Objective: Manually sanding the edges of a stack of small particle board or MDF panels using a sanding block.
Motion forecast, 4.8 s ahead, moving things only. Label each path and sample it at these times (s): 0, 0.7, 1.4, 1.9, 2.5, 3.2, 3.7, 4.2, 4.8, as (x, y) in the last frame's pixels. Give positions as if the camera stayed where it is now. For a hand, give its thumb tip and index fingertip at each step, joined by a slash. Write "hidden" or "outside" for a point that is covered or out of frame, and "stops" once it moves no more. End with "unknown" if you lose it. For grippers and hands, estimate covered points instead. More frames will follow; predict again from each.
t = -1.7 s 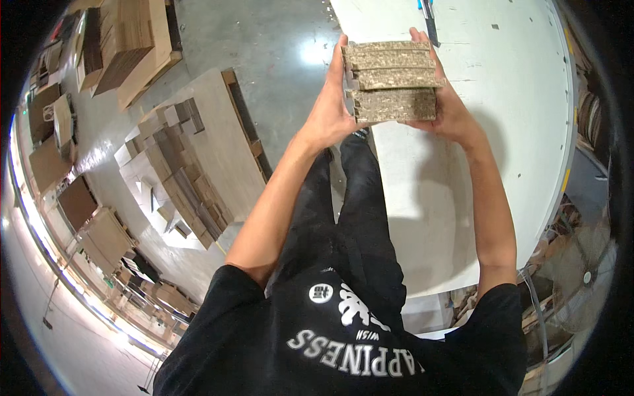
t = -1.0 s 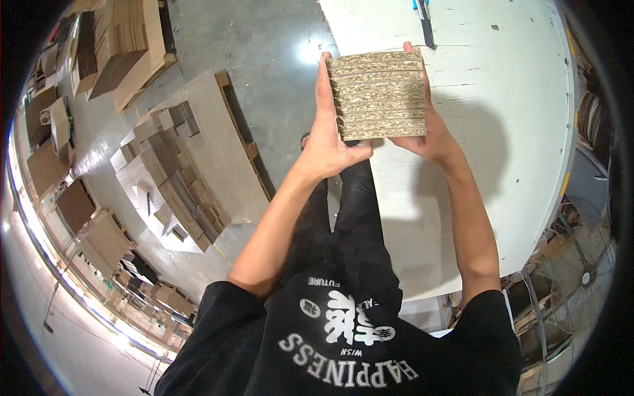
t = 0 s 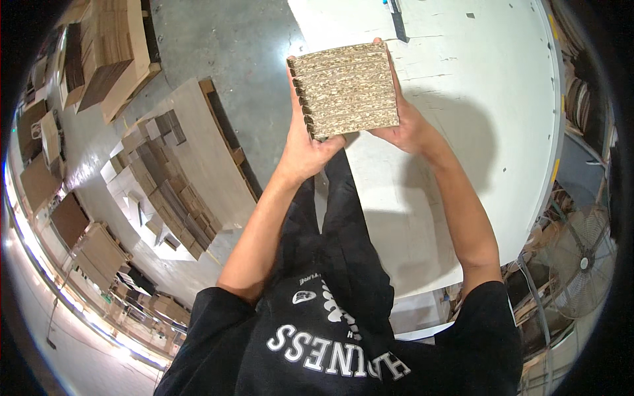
thick stack of small particle board panels: (345, 90) (348, 88) (359, 91) (351, 98) (340, 98) (332, 95) (328, 94) (334, 96) (340, 91)
blue utility knife: (394, 14) (394, 14) (394, 14) (394, 14) (357, 5) (291, 72) (287, 74) (289, 67) (320, 154)
left hand: (338, 139)/(293, 76) (346, 128)/(300, 55) (328, 117)/(311, 56) (317, 117)/(312, 60) (340, 5)/outside (272, 45)/(294, 50) (283, 47)/(288, 54) (300, 79)/(282, 74) (322, 176)/(306, 138)
right hand: (356, 129)/(383, 48) (367, 122)/(381, 49) (389, 130)/(418, 23) (337, 120)/(329, 52) (336, 126)/(327, 54) (333, 118)/(322, 51) (334, 120)/(320, 56) (334, 108)/(319, 57) (339, 116)/(324, 48)

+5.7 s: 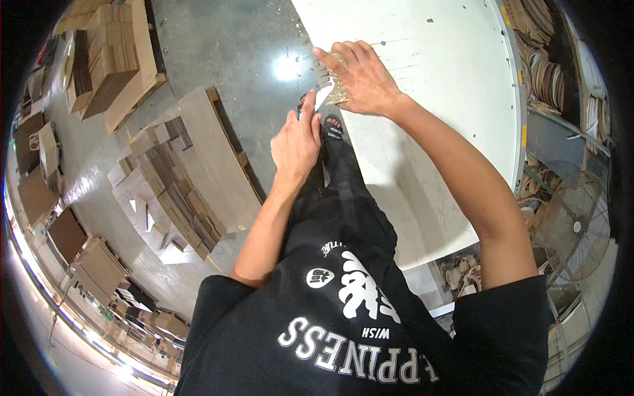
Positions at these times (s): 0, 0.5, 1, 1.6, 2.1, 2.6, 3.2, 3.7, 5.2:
thick stack of small particle board panels: (343, 81) (339, 80) (336, 76) (338, 78) (337, 82) (358, 92) (400, 125) (386, 99) (398, 101)
blue utility knife: (313, 106) (314, 90) (312, 62) (295, 22) (374, 1) (374, 1) (374, 1) (374, 1) (382, 10)
left hand: (317, 116)/(311, 92) (314, 102)/(308, 80) (312, 76)/(306, 54) (296, 27)/(293, 19) (318, 99)/(323, 58) (332, 109)/(358, 64) (403, 99)/(377, 107) (412, 71)/(367, 94) (372, 19)/(369, 5)
right hand: (333, 97)/(315, 49) (333, 98)/(315, 49) (334, 96)/(317, 47) (333, 101)/(323, 45) (336, 104)/(326, 50) (340, 116)/(376, 64) (384, 142)/(403, 125) (379, 120)/(421, 96) (378, 102)/(426, 98)

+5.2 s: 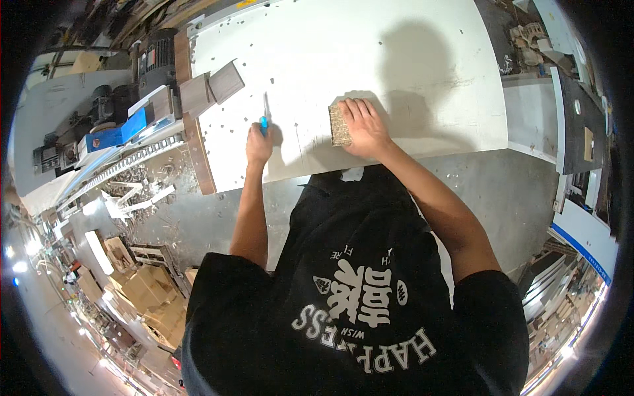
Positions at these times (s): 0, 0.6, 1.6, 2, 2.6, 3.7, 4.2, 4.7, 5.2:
blue utility knife: (265, 120) (324, 109) (322, 113) (319, 118) (325, 158) (324, 145) (318, 136) (317, 134) (284, 106)
left hand: (273, 126)/(259, 125) (320, 101)/(320, 103) (324, 120)/(316, 120) (319, 124)/(313, 124) (333, 167)/(325, 147) (329, 153)/(324, 134) (326, 143)/(320, 124) (326, 138)/(321, 120) (295, 110)/(289, 100)

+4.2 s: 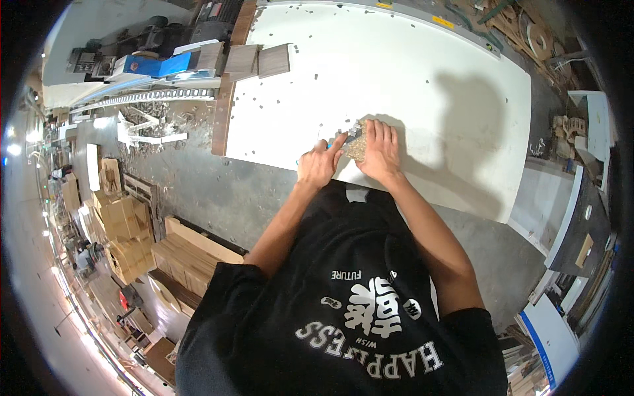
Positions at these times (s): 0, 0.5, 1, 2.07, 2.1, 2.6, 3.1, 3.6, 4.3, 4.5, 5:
thick stack of small particle board panels: (362, 142) (362, 140) (367, 140) (373, 135) (373, 135) (332, 234) (320, 324) (322, 335) (309, 302) (313, 285) (311, 276)
blue utility knife: (337, 143) (336, 140) (318, 104) (296, 116) stops
left hand: (341, 151)/(343, 133) (344, 148)/(345, 129) (326, 111)/(325, 100) (320, 199)/(310, 191) (326, 203)/(316, 195) (339, 256)/(320, 238) (330, 337)/(316, 320) (329, 343)/(322, 330) (315, 301)/(318, 294) (315, 291)/(317, 285) (314, 282)/(317, 277)
right hand: (360, 159)/(370, 120) (360, 158)/(371, 114) (361, 158)/(369, 118) (372, 146)/(371, 108) (372, 146)/(372, 107) (333, 245)/(312, 220) (316, 333)/(304, 319) (317, 345)/(311, 335) (302, 308)/(298, 302) (310, 313)/(307, 308) (307, 313)/(306, 307)

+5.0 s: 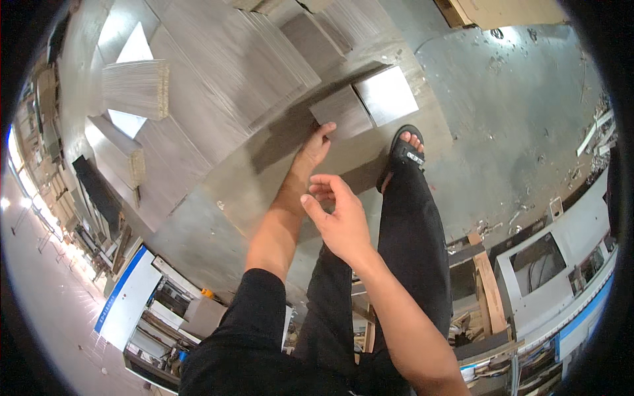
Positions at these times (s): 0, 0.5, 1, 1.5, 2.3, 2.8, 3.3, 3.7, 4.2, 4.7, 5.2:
left hand: (330, 126)/(330, 120) (349, 131)/(351, 117) (320, 258)/(321, 252) (282, 258)/(279, 235) (267, 291)/(260, 282) (434, 338)/(440, 321) (471, 366)/(476, 360) (484, 366)/(489, 364) (510, 345)/(508, 347) (501, 344)/(494, 352) (487, 347)/(482, 356)
right hand: (303, 200)/(315, 181) (306, 196)/(314, 180) (341, 208)/(342, 197) (461, 301)/(466, 289) (439, 348)/(446, 341) (444, 342)/(447, 341) (431, 353)/(426, 353) (415, 362)/(411, 360) (367, 342)/(363, 336) (382, 339)/(380, 332) (359, 344)/(356, 338)

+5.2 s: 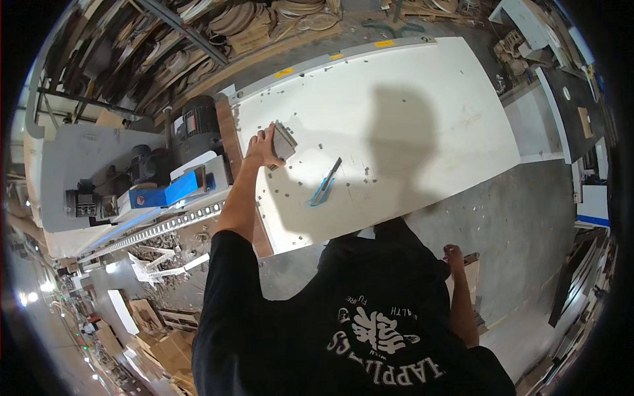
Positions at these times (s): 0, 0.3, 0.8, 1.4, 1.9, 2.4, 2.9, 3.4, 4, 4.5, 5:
small stack of gray-brown laminated panels: (282, 143) (279, 142) (329, 129) (413, 160) (415, 161) (415, 161) (415, 161) (415, 161) (405, 164) (412, 174) (416, 180)
single gray-brown laminated panel: hidden hidden hidden hidden hidden hidden (209, 163) (412, 155) (404, 160) (411, 169) (414, 184)
left hand: (279, 166)/(271, 123) (282, 166)/(267, 125) (334, 153)/(304, 115) (405, 170)/(385, 142) (316, 193)/(304, 183) (240, 193)/(218, 165) (219, 176)/(211, 150) (419, 177)/(411, 136) (399, 171)/(387, 167) (409, 180)/(397, 171) (404, 190)/(396, 167)
right hand: (444, 248)/(444, 247) (448, 247)/(449, 246) (453, 235)/(454, 232) (431, 165)/(434, 158) (431, 163)/(432, 156) (447, 198)/(447, 193) (444, 237)/(446, 233) (427, 209)/(429, 206) (409, 164)/(419, 155) (417, 177)/(422, 163) (418, 190)/(432, 166)

